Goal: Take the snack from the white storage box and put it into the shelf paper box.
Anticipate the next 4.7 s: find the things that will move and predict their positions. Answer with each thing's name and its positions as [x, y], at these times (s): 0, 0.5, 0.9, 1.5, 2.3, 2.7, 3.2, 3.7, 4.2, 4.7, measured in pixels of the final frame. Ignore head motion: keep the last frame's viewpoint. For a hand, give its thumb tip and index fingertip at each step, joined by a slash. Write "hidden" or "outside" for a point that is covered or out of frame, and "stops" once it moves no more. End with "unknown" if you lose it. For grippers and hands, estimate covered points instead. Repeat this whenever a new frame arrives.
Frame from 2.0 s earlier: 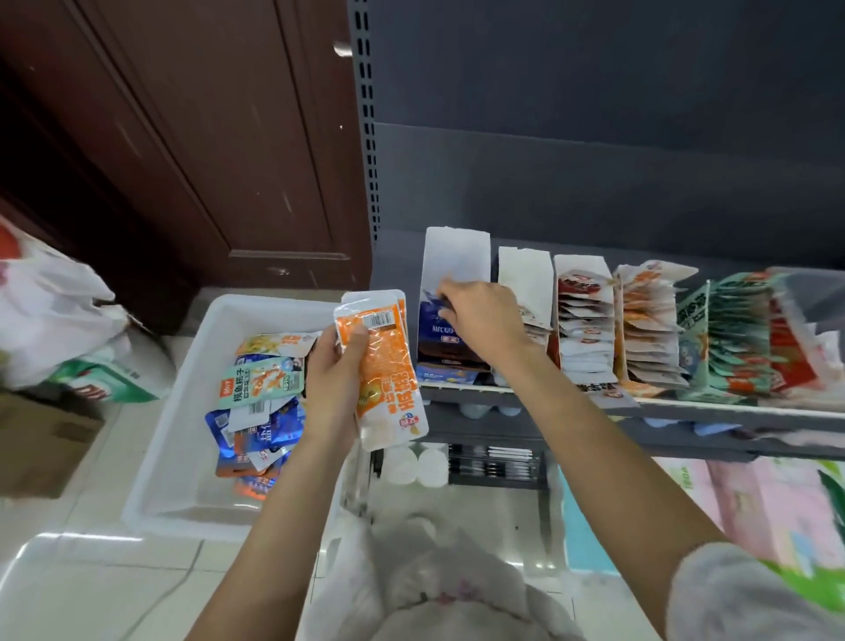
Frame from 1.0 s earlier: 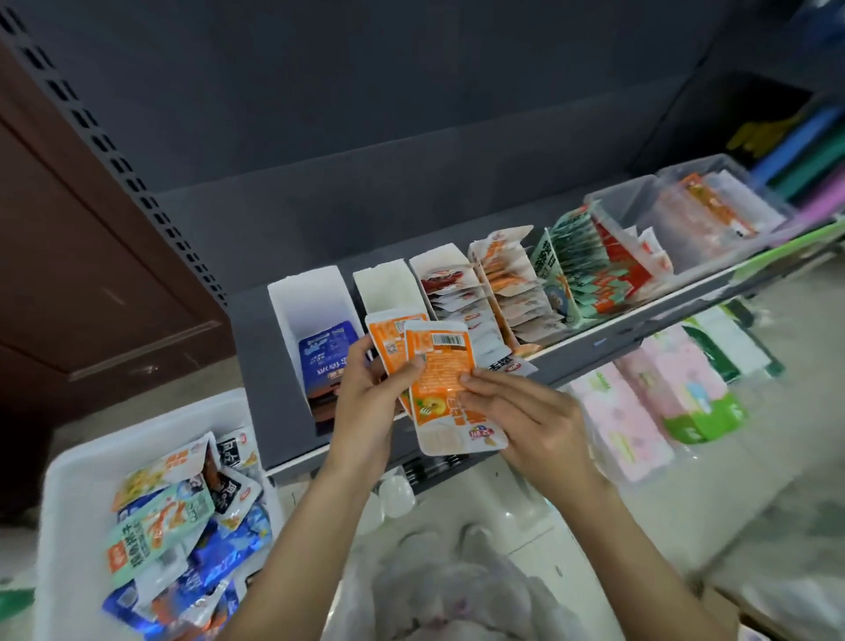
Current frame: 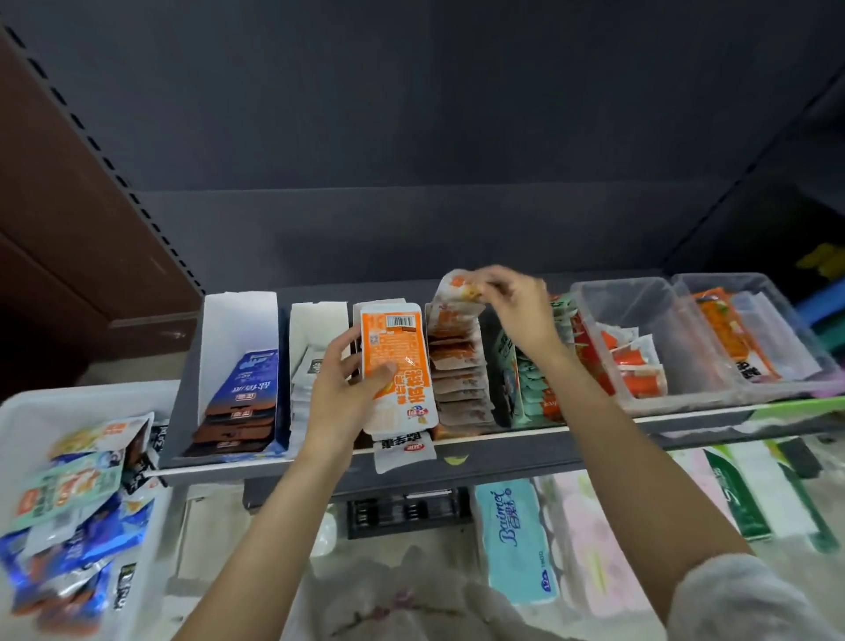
orange and white snack packet: [396, 367] [405, 347] [489, 288] [450, 310] stops
mint green snack packet: [66, 492] [66, 492] [66, 492] [66, 492] [66, 492] [66, 492] [66, 492] [78, 502] [54, 515] [10, 529]
left hand: [392, 360]/[366, 325] [399, 345]/[393, 312] [439, 267]/[445, 255] [443, 330]/[459, 322] [337, 353]/[341, 344] [52, 549]/[52, 525] [60, 539]/[44, 490] [73, 533]/[79, 497] [50, 548]/[53, 512] outside
right hand: [477, 286]/[466, 278] [464, 311]/[454, 302] [504, 289]/[496, 264] [458, 305]/[447, 296] [434, 338]/[421, 319] [126, 550]/[113, 541] [78, 540]/[102, 509] [82, 497]/[134, 479] [83, 511]/[115, 488] [53, 525]/[89, 494]

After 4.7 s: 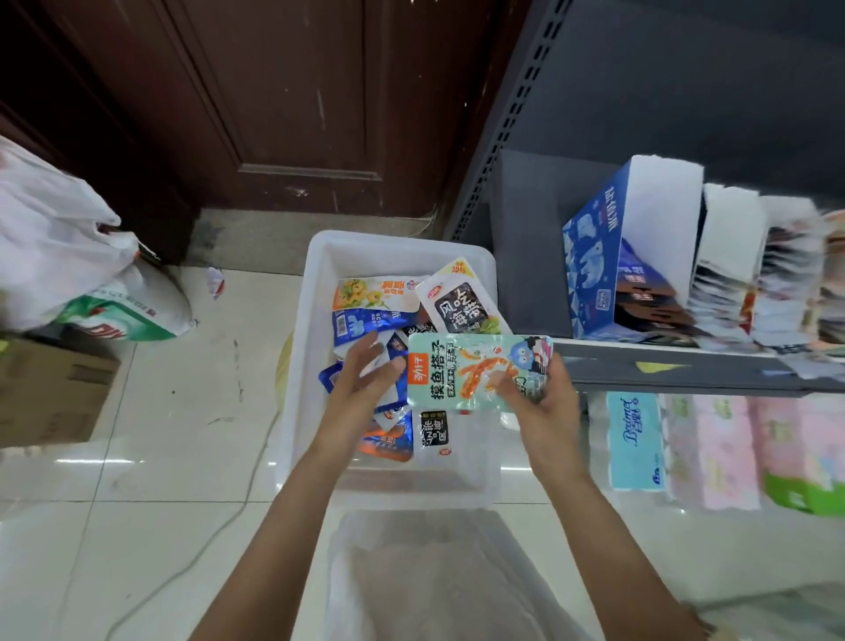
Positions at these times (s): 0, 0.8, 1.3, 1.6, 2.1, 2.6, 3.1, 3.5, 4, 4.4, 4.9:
mint green snack packet: [478, 371] [588, 413] outside outside outside outside hidden hidden hidden hidden hidden
white kelp snack packet: [463, 304] [577, 321] outside outside outside outside outside outside [759, 263] hidden hidden
left hand: [396, 361]/[380, 335] [576, 364]/[574, 326] outside outside outside outside outside outside/[832, 239] [714, 323]/[713, 297] [816, 345]/[782, 334] [375, 387]/[355, 360]
right hand: [489, 373]/[509, 350] [556, 404]/[587, 346] outside outside outside outside outside outside [793, 248]/[766, 238] [827, 287]/[813, 247] [466, 386]/[447, 358]

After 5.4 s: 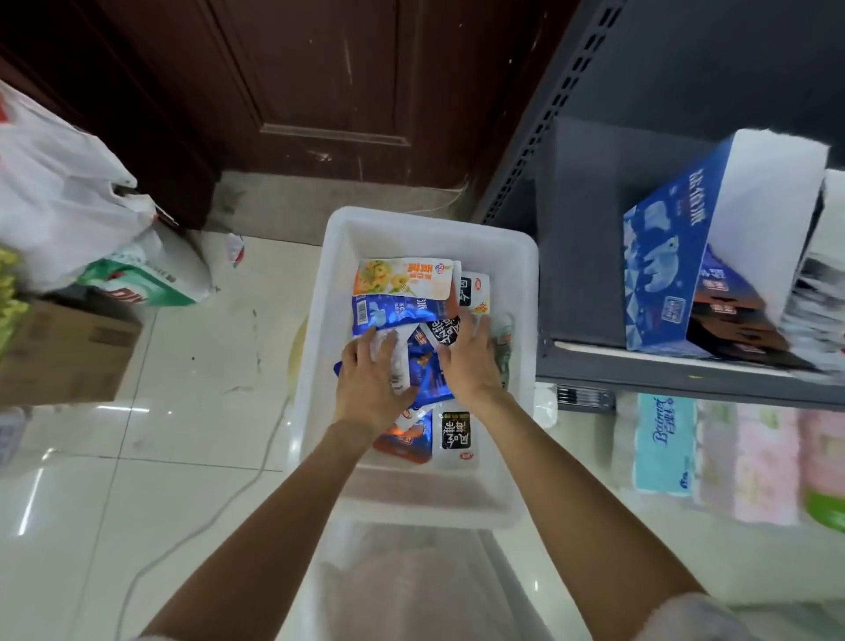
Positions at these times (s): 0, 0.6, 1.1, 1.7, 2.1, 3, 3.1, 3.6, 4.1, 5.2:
white kelp snack packet: [445, 329] [441, 358] [462, 354] [541, 358] [516, 339] [832, 408] outside outside outside hidden
blue snack pouch with orange top: hidden [419, 404] [432, 397] [484, 373] [462, 362] [616, 366] [665, 386] [785, 373] [806, 291] outside
white kelp snack packet: [393, 357] [388, 366] [396, 371] [444, 438] [435, 413] [615, 450] [666, 484] [792, 475] [808, 385] outside
white kelp snack packet: hidden hidden hidden [425, 399] [474, 371] [649, 273] [708, 301] [843, 288] outside outside
left hand: [417, 381]/[389, 330] [397, 389]/[394, 360] [397, 375]/[374, 335] [441, 421]/[442, 388] [468, 371]/[445, 329] [624, 373]/[579, 323] [681, 396]/[630, 347] [812, 386]/[769, 349] [812, 284]/[779, 258] outside
right hand: [441, 346]/[459, 307] [439, 383]/[459, 364] [466, 391]/[482, 367] [537, 415]/[557, 393] [512, 409]/[532, 385] outside outside outside outside outside

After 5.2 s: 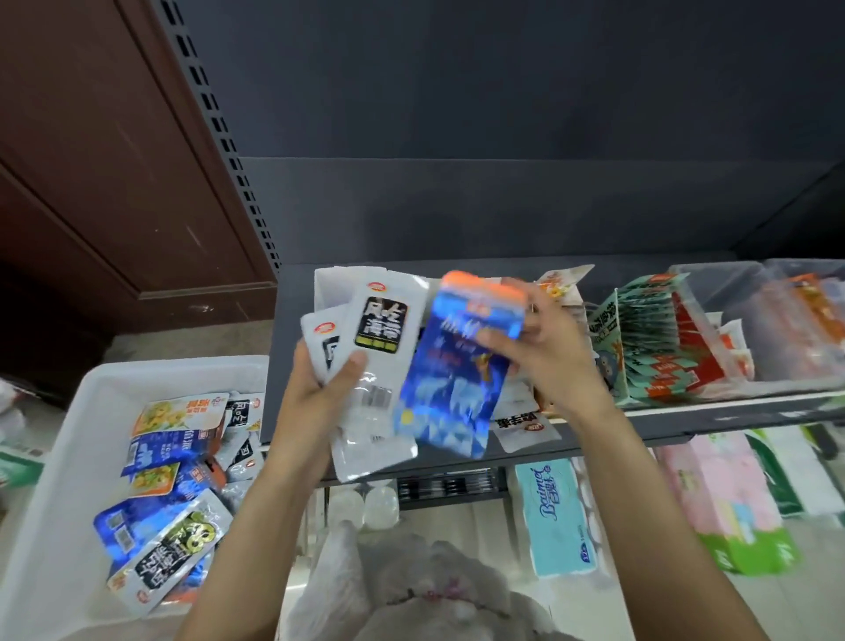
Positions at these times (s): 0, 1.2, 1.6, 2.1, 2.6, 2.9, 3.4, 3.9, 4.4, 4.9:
white kelp snack packet: [376, 352] [369, 393] [509, 304] [429, 329] hidden hidden hidden hidden hidden hidden
white kelp snack packet: [346, 390] [319, 422] [342, 387] [337, 364] [366, 345] [473, 268] [437, 290] [428, 331] hidden hidden
left hand: [368, 357]/[352, 330] [349, 399]/[337, 357] [349, 355]/[346, 334] [332, 326]/[331, 295] [376, 296]/[414, 307] [425, 286]/[426, 254] [410, 342]/[420, 334] [410, 347]/[410, 337] [235, 490]/[245, 468] [142, 550]/[131, 517]
right hand: [471, 340]/[488, 283] [417, 368]/[384, 344] [545, 309]/[546, 305] [436, 328]/[425, 325] [409, 310]/[407, 250] [516, 255]/[528, 253] [463, 269]/[451, 256] [450, 319]/[420, 308] [351, 453]/[331, 430] [187, 538]/[182, 506]

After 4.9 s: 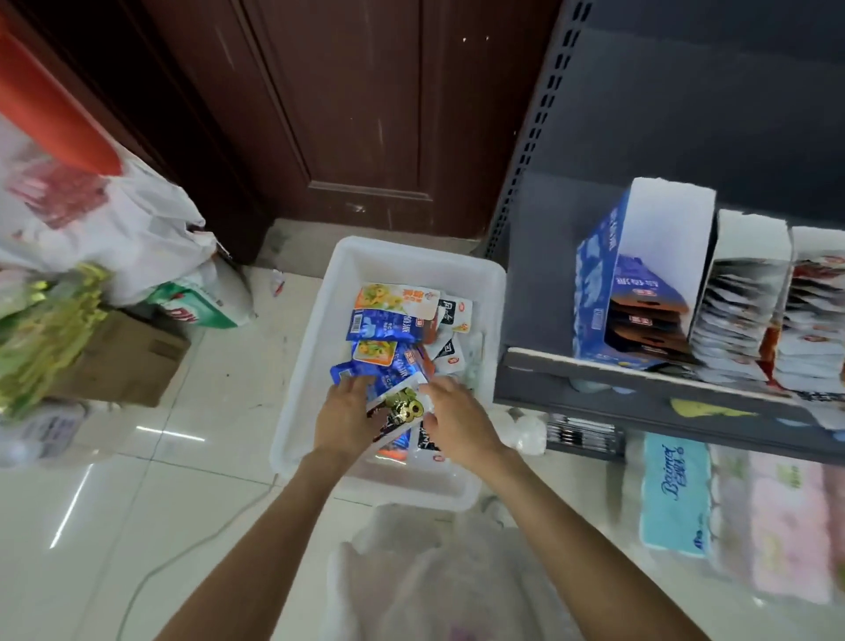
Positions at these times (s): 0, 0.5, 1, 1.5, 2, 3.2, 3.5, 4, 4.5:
white kelp snack packet: [400, 407] [400, 407] [359, 381] [396, 335] [559, 310] outside outside hidden hidden
white kelp snack packet: [429, 440] [429, 440] [426, 405] [445, 352] [567, 364] outside outside hidden hidden
left hand: [383, 407]/[370, 377] [389, 408]/[384, 359] [371, 384]/[368, 356] [422, 331]/[429, 316] [554, 364]/[558, 304] [786, 244]/[771, 238] [779, 264]/[771, 254] [762, 260]/[761, 252] [380, 345]/[370, 320]
right hand: [431, 409]/[421, 380] [432, 414]/[438, 351] [434, 376]/[449, 362] [451, 382]/[434, 356] [592, 337]/[650, 290] outside outside [813, 243]/[794, 220] [462, 358]/[444, 344]

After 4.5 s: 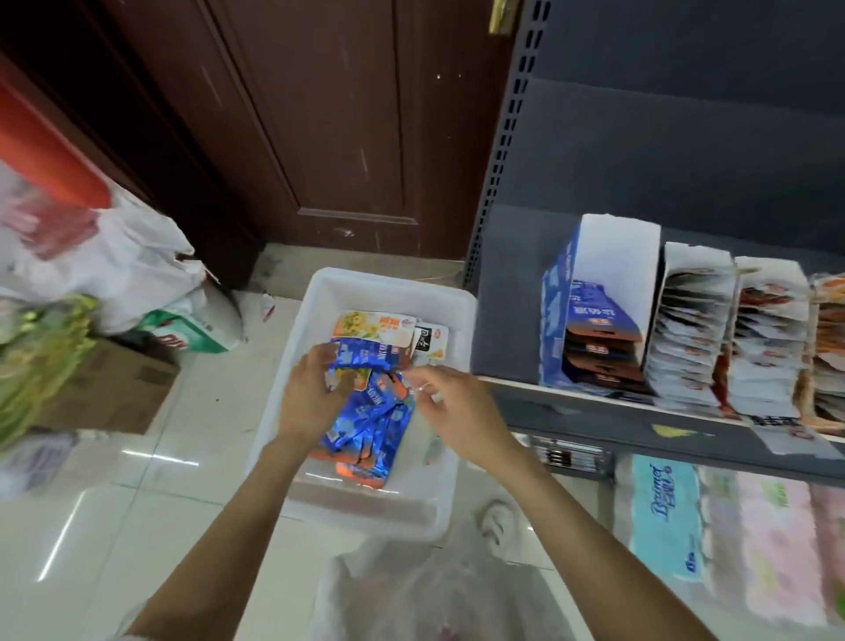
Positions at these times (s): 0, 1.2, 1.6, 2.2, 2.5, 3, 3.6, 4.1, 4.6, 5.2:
blue snack pouch with orange top: [383, 443] [408, 453] [416, 433] [456, 365] [619, 343] [591, 313] [614, 311] [614, 311] hidden hidden
blue snack pouch with orange top: hidden [403, 419] [400, 392] [386, 338] [424, 321] [492, 311] [548, 293] [672, 258] hidden hidden
blue snack pouch with orange top: [359, 412] [359, 404] [360, 367] [395, 347] [433, 332] [464, 283] [505, 302] [486, 282] [547, 300] [636, 267]
left hand: [350, 375]/[340, 351] [355, 414]/[352, 404] [360, 378]/[364, 360] [392, 360]/[385, 337] [427, 339]/[407, 310] [492, 332]/[461, 278] [509, 261]/[510, 272] [478, 272]/[478, 260] [540, 269]/[557, 265] [615, 246]/[631, 222]
right hand: [424, 389]/[407, 375] [415, 416]/[421, 411] [424, 394]/[429, 385] [462, 416]/[474, 414] [674, 363]/[686, 354] [584, 308]/[589, 282] [565, 363]/[557, 325] [735, 278]/[724, 259] [608, 299]/[619, 231] [691, 255]/[682, 247]

